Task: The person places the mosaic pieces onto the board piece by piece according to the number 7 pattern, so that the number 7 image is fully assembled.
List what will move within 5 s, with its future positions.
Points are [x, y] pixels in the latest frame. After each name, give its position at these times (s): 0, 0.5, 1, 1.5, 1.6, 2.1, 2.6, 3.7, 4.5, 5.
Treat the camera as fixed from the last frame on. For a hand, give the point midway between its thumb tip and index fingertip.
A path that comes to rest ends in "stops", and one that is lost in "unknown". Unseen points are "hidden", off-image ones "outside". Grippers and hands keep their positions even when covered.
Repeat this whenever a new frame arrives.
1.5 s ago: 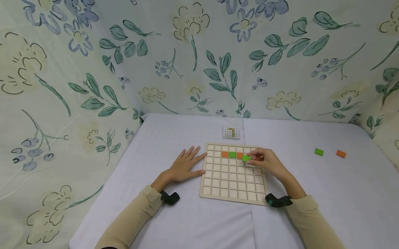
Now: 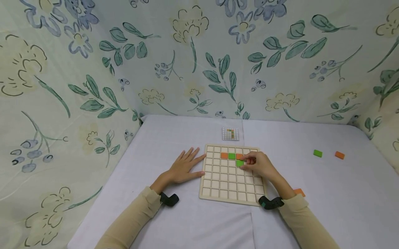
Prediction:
orange mosaic tile: [300, 192] [300, 192] [300, 192] [300, 192] [300, 192] [300, 192] [300, 192] [298, 193] [284, 179] [267, 172]
right hand: [245, 164] [249, 162] [264, 168] [284, 177] [289, 179] [301, 189] [303, 194] [303, 196] [288, 181] [271, 175]

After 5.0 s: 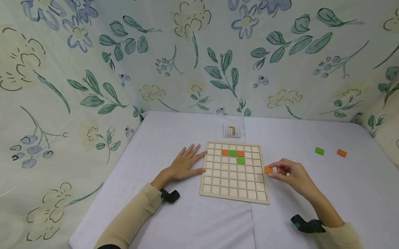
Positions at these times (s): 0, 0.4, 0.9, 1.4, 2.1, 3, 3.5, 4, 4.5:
orange mosaic tile: [269, 169] [256, 169] [245, 168] [242, 168] stops
right hand: [272, 173] [259, 172] [249, 170] [245, 169] [244, 169] [258, 162] [285, 155] [307, 152] [319, 150]

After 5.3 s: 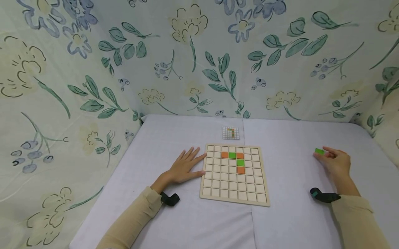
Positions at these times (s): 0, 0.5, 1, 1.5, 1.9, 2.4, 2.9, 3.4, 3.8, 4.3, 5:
green mosaic tile: [319, 151] [319, 151] [318, 152] [318, 152] [317, 151] [308, 151] [296, 153] [277, 159] [261, 166] [248, 172] [242, 177]
right hand: [324, 151] [324, 152] [323, 153] [324, 154] [324, 154] [314, 153] [301, 155] [282, 161] [265, 168] [252, 174] [245, 178]

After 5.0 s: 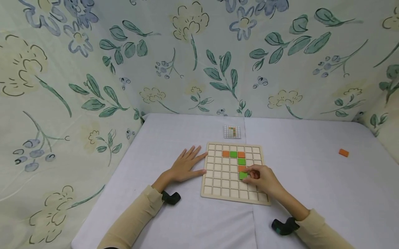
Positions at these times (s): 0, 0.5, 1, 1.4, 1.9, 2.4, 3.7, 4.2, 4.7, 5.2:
right hand: [247, 177] [246, 177] [251, 174] [265, 167] [291, 158] [315, 154] [346, 152] stops

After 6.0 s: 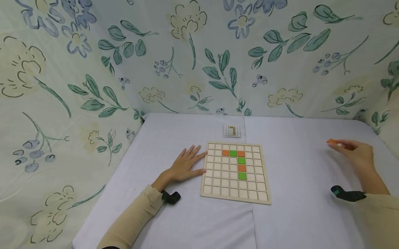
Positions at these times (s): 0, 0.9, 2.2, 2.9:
orange mosaic tile: [332, 142] [300, 145] [251, 170] hidden
right hand: [337, 145] [306, 148] [254, 173] unknown

